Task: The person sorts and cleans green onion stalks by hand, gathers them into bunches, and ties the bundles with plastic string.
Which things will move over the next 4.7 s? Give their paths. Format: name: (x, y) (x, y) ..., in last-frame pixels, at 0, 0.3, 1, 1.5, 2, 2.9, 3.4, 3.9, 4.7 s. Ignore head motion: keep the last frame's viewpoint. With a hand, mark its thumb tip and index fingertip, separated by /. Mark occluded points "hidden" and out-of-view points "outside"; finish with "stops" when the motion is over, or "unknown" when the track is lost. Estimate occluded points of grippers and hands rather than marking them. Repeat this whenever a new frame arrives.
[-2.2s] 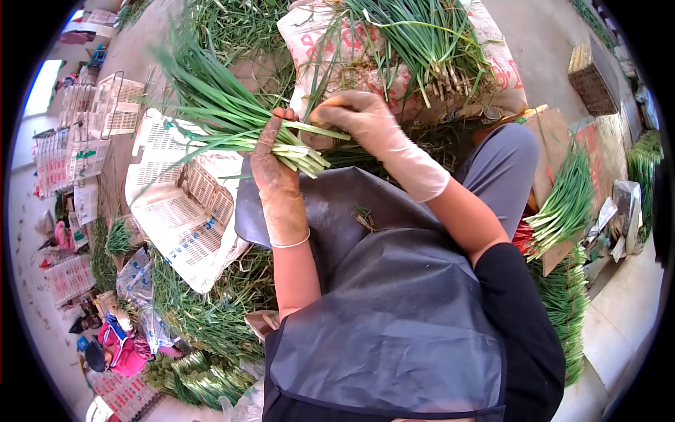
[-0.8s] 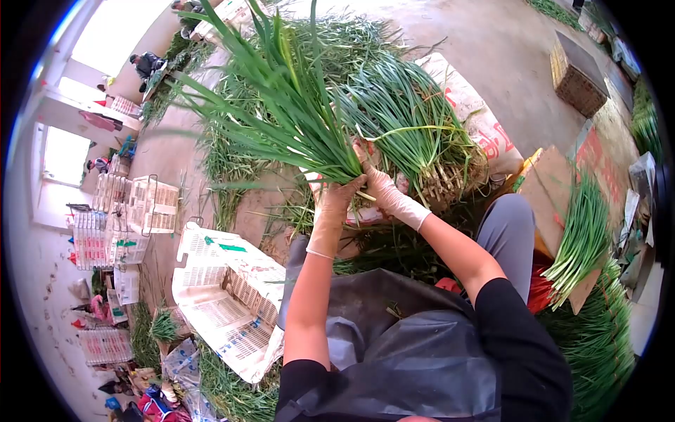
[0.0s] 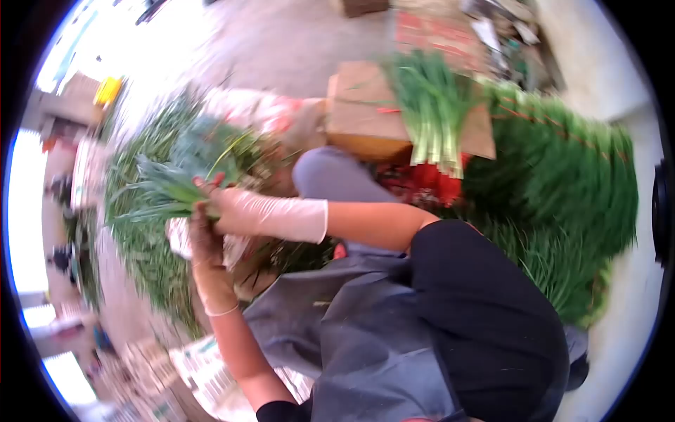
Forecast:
bunch of cleaned green onions: (177, 194) (333, 12) outside (443, 82) (431, 93) hidden hidden hidden hidden
large bundle of cleaned green onions: (435, 111) (435, 111) (435, 111) (435, 111) (439, 107) (419, 101) (422, 93) (414, 95) (414, 95)
left hand: (196, 202)/(207, 176) (356, 31)/(355, 29) outside (463, 105)/(440, 95) (448, 115)/(417, 97) (430, 115)/(412, 111) (432, 114)/(407, 119) (235, 184)/(228, 193) (226, 239)/(229, 236)
right hand: (224, 223)/(200, 185) (342, 86)/(369, 38) (219, 243)/(206, 229) (473, 134)/(476, 129) (449, 121)/(451, 118) (440, 113)/(440, 115) (450, 99)/(454, 94) (238, 154)/(236, 127) (217, 215)/(220, 195)

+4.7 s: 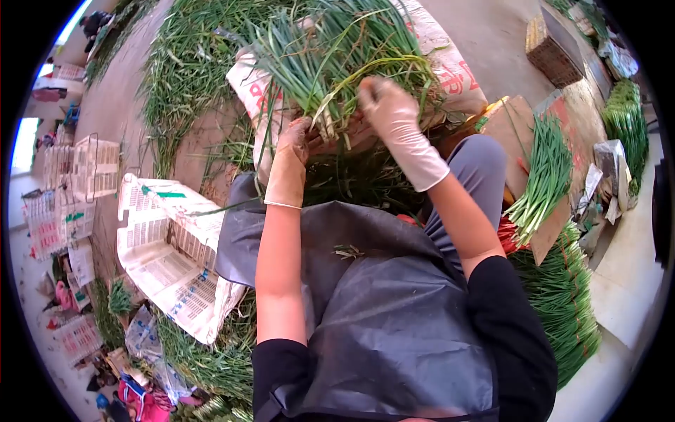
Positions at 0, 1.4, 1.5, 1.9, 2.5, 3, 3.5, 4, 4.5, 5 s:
small bunch of green onions: hidden (258, 162) (267, 165) (266, 175) (278, 177) (179, 198) (246, 171) (241, 190) (258, 205) (173, 228)
left hand: (313, 119)/(315, 118) (242, 161)/(249, 154) (253, 161)/(259, 154) (255, 164)/(259, 155) (278, 168)/(286, 166) (167, 185)/(174, 173) (260, 199)/(249, 181) (243, 230)/(247, 216) (270, 212)/(276, 204) (171, 223)/(174, 212)
right hand: (354, 97)/(369, 82) (366, 173)/(373, 171) (344, 162)/(349, 147) (328, 197)/(336, 199) (304, 189)/(310, 191) (256, 195)/(258, 186) (249, 184)/(250, 173) (314, 132)/(306, 132) (274, 210)/(275, 208) (346, 186)/(351, 173)

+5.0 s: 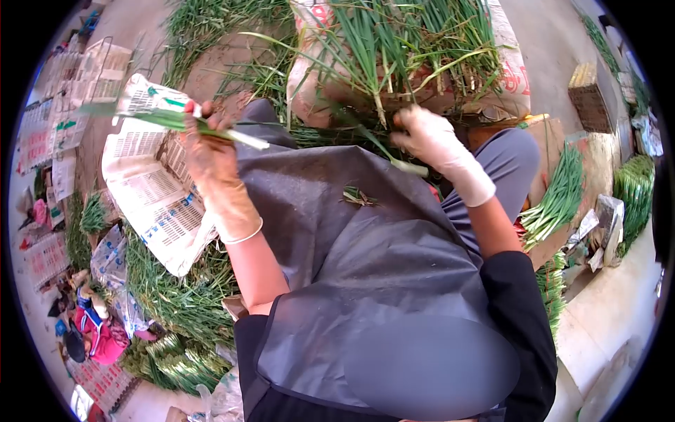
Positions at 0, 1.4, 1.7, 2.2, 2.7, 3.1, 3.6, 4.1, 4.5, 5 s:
small bunch of green onions: (185, 122) (338, 100) (335, 103) (282, 99) (244, 94) (314, 73) (345, 74) (355, 74) (215, 24) (325, 95)
left hand: (185, 116)/(192, 104) (352, 91)/(349, 98) (359, 114)/(354, 111) (309, 94)/(300, 89) (248, 82)/(266, 76) (342, 71)/(349, 72) (362, 75)/(358, 73) (376, 73)/(374, 70) (219, 12)/outside (348, 98)/(346, 99)
right hand: (397, 132)/(404, 121) (379, 106)/(388, 106) (369, 129)/(366, 135) (434, 132)/(422, 132) (367, 87)/(382, 85) (440, 68)/(437, 71) (427, 119)/(429, 119) (422, 92)/(415, 98) (359, 111)/(365, 114) (356, 122)/(353, 129)

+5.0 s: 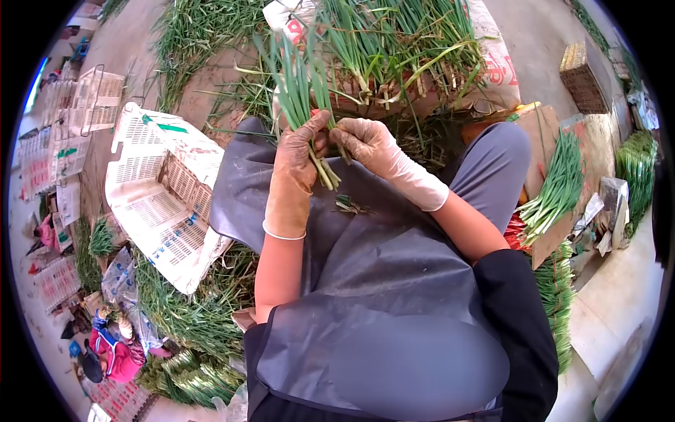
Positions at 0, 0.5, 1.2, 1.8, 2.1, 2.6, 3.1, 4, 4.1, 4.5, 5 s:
small bunch of green onions: (302, 114) (202, 123) (217, 129) (324, 99) (305, 97) (305, 95) (300, 89) (323, 86) (330, 87) (275, 93) (286, 98)
left hand: (323, 114)/(323, 115) (199, 108)/(208, 104) (222, 107)/(222, 100) (348, 97)/(339, 92) (313, 93)/(328, 93) (327, 86)/(328, 86) (335, 93)/(310, 76) (352, 93)/(336, 75) (357, 91)/(338, 76) (292, 79)/(277, 79) (319, 103)/(308, 96)
right hand: (334, 137)/(332, 144) (390, 136)/(396, 133) (407, 88)/(401, 84) (371, 110)/(362, 113) (390, 102)/(387, 110) (362, 123)/(359, 121) (391, 100)/(390, 111) (371, 110)/(376, 112) (379, 110)/(381, 109) (412, 110)/(415, 115) (325, 131)/(333, 123)

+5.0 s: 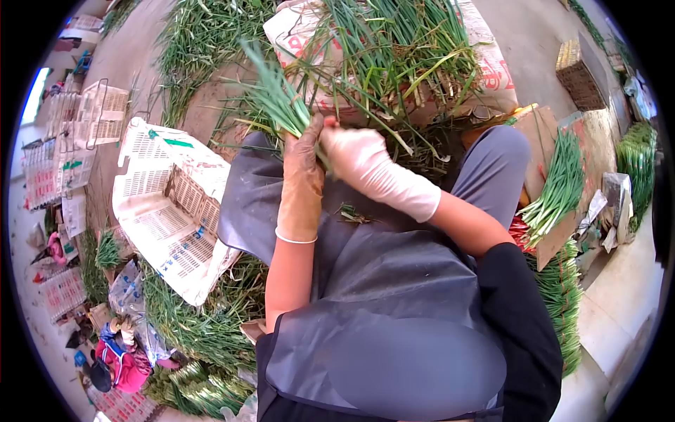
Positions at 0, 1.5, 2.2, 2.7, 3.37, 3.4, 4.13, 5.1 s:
small bunch of green onions: (290, 114) (265, 134) (198, 205) (138, 201) (375, 102) (383, 106) (351, 95) hidden
left hand: (321, 118)/(310, 111) (286, 154)/(292, 148) (203, 218)/(212, 196) (132, 270)/(133, 233) (397, 85)/(401, 70) (387, 79)/(394, 63) (297, 129)/(220, 15) (566, 193)/(555, 182)
right hand: (328, 144)/(335, 136) (296, 149)/(294, 149) (334, 62)/(324, 58) (407, 39)/(413, 30) (426, 147)/(430, 128) (432, 152)/(435, 134) (492, 79)/(505, 55) (633, 214)/(635, 220)

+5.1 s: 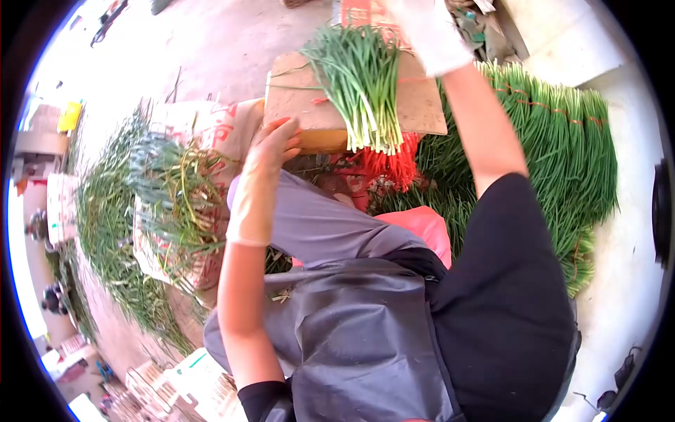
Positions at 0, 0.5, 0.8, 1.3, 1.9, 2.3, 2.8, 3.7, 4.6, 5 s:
large bundle of cleaned green onions: (361, 90) (365, 76) (369, 76) (363, 85) (363, 85) (363, 85) (366, 75) (352, 77) (342, 73) (350, 69)
red plastic string: (320, 101) (320, 101) (320, 108) (317, 101) (312, 97) (319, 109) (359, 88) (342, 99) (357, 80) (357, 97)
left hand: (292, 120)/(292, 120) (381, 94)/(343, 75) (382, 99)/(348, 69) (318, 105)/(307, 101) (321, 98)/(315, 98) (324, 106)/(318, 106) (362, 84)/(360, 85) (339, 91)/(329, 88) (344, 86)/(342, 85) (358, 94)/(329, 80)
right hand: outside (375, 113)/(385, 102) (421, 81)/(422, 71) (416, 109)/(418, 111) (407, 91)/(404, 93) (405, 94)/(404, 90) (372, 77)/(373, 80) (350, 92)/(353, 91) (352, 90)/(349, 81) (360, 96)/(358, 96)

